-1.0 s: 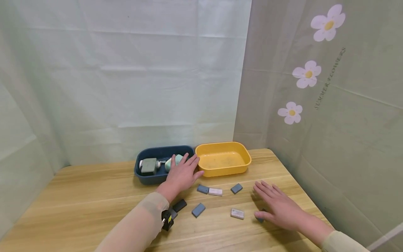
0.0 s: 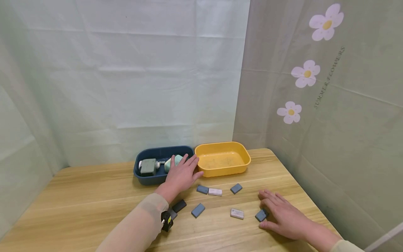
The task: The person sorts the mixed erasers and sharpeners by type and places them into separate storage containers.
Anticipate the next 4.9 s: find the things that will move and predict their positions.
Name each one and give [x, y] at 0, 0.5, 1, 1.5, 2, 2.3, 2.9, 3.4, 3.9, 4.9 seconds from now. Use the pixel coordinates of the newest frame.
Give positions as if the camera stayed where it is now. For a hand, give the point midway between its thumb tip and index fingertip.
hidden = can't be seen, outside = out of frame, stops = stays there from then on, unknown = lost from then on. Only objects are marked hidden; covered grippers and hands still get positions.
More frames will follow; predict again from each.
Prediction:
blue-gray eraser: [261, 215] [261, 215] [261, 215] [259, 210] [256, 198] [252, 190] [248, 176] [245, 165] [240, 159] [235, 155]
right hand: [253, 218] [252, 218] [254, 218] [252, 213] [249, 201] [247, 193] [243, 178] [239, 168] [234, 162] [229, 156]

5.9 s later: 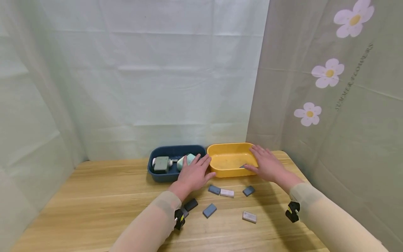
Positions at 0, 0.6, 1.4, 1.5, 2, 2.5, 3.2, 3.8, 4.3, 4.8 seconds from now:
right hand: [241, 158] [239, 167] [241, 184] [241, 184] [242, 189] stops

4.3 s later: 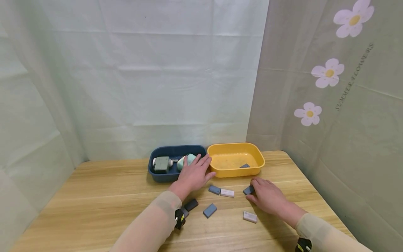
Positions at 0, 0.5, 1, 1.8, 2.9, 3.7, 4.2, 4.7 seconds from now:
blue-gray eraser: [249, 190] [249, 190] [249, 187] [253, 174] [250, 159] [246, 156] [245, 154] [242, 154]
right hand: [243, 193] [243, 194] [243, 188] [247, 177] [244, 162] [241, 157] [240, 156] [238, 156]

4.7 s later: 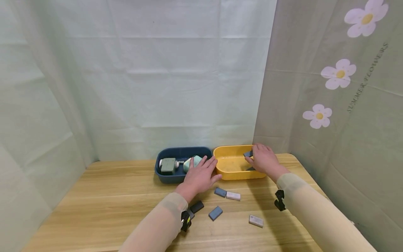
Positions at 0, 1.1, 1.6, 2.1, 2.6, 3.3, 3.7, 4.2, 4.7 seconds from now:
blue-gray eraser: [248, 154] [248, 170] stops
right hand: [244, 156] [242, 157] [240, 156] [238, 160] [238, 170] [242, 189] [246, 199] [250, 211] [252, 219]

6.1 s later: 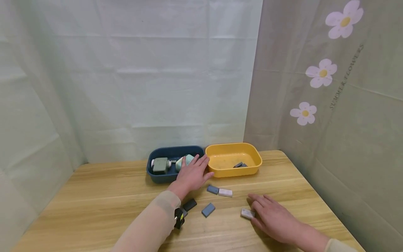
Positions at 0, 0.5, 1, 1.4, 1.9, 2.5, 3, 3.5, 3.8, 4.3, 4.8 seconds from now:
white eraser: [247, 213] [248, 205] [247, 196] [247, 183] [249, 172] [250, 161] [255, 158] [259, 158] [259, 156] [248, 148] [248, 147]
right hand: [246, 217] [246, 209] [245, 199] [247, 189] [248, 177] [249, 165] [253, 161] [255, 160] [254, 159] [246, 153] [247, 152]

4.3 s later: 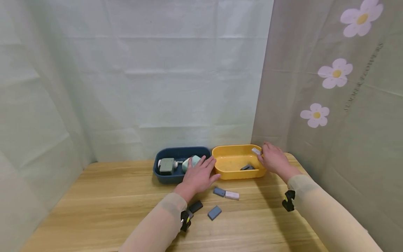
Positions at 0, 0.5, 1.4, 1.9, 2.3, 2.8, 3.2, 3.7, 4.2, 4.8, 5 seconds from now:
white eraser: [257, 151] [257, 151] [254, 164] stops
right hand: [254, 156] [255, 155] [252, 152] [247, 155] [242, 160] [239, 166] [236, 172] [233, 180] [229, 191] [230, 196] [230, 196]

